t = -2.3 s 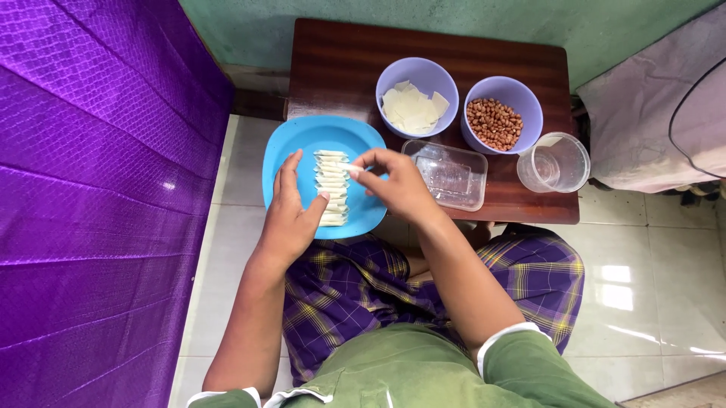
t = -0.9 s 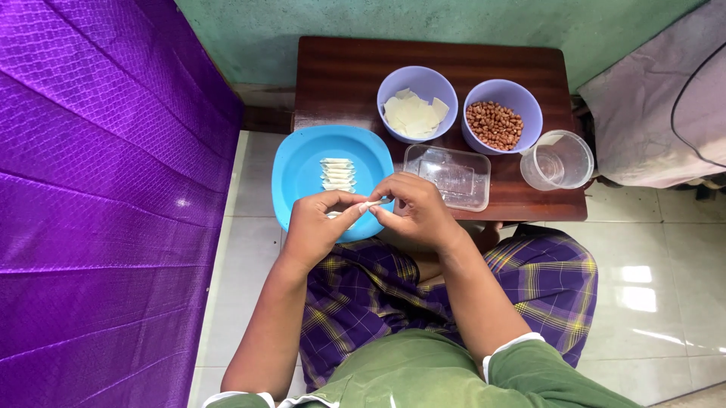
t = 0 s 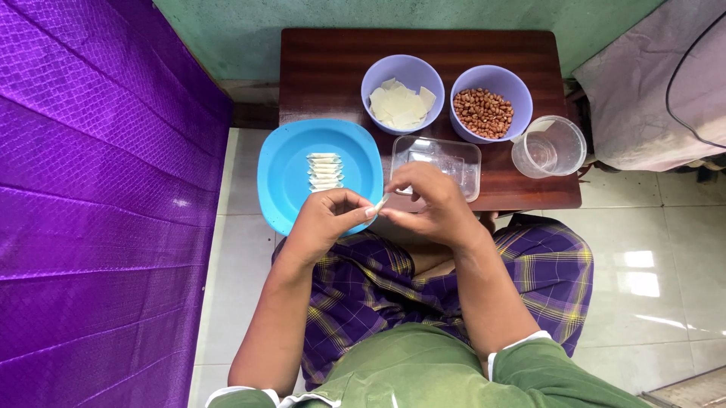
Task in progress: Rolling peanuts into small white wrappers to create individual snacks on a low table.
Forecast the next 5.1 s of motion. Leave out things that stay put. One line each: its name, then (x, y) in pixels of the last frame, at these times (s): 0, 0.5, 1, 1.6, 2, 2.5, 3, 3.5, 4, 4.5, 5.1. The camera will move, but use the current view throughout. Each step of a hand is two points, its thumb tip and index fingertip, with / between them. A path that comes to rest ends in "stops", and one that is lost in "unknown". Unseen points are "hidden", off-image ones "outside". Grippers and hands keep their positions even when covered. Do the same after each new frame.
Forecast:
small white rolled wrapper snack: (379, 205) (397, 202) (406, 190) (419, 203) (405, 185) (330, 131) (326, 141) (331, 145) (335, 146) (333, 139) (335, 134)
left hand: (372, 214)/(372, 207) (399, 205)/(396, 199) (410, 197)/(408, 194) (437, 220)/(429, 209) (396, 218)/(396, 194) (319, 177)/(316, 158) (316, 156)/(322, 133) (319, 160)/(329, 141) (325, 162)/(327, 145) (328, 163)/(325, 138) (330, 186)/(317, 151)
right hand: (383, 207)/(389, 190) (403, 201)/(403, 200) (412, 206)/(417, 196) (438, 216)/(438, 210) (419, 198)/(416, 189) (341, 137)/(340, 134) (340, 140)/(339, 140) (343, 142)/(335, 142) (347, 148)/(337, 145) (347, 149)/(334, 138) (352, 179)/(351, 142)

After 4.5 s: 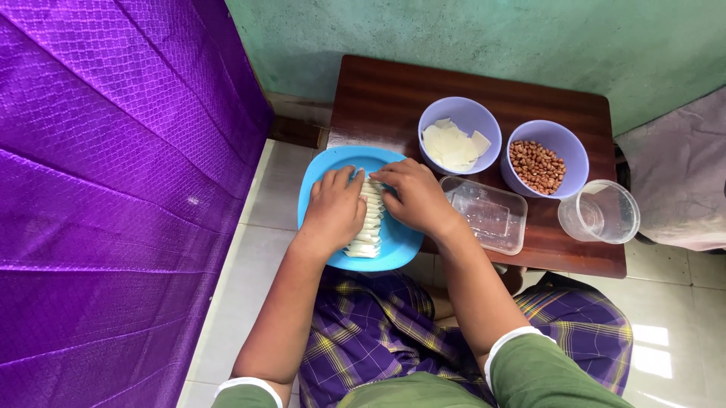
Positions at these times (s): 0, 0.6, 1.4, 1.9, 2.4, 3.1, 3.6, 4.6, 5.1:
left hand: (362, 200)/(362, 174) (362, 226)/(355, 188) (364, 212)/(362, 170) (365, 214)/(361, 169) (370, 216)/(364, 169) (368, 217)/(363, 168) (380, 234)/(370, 180) (506, 270)/(511, 213) (521, 204)/(544, 159)
right hand: (386, 191)/(374, 178) (385, 222)/(390, 184) (366, 227)/(383, 175) (367, 225)/(382, 172) (371, 224)/(384, 169) (388, 250)/(397, 189) (396, 269)/(406, 206) (529, 235)/(531, 225) (550, 195)/(569, 163)

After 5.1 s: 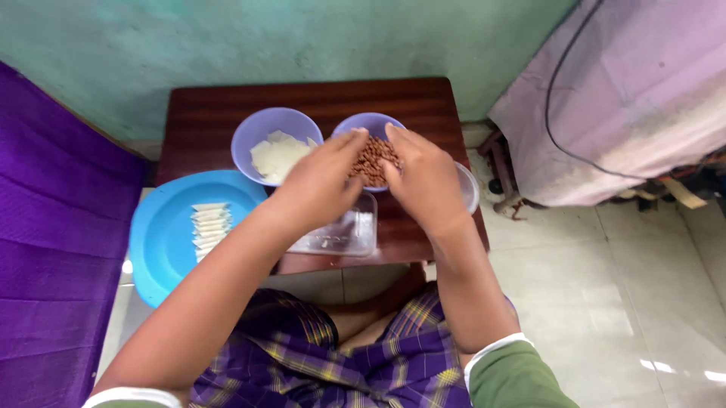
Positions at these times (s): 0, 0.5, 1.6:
right hand: (386, 167)/(388, 129) (375, 181)/(378, 140) (382, 182)/(378, 144)

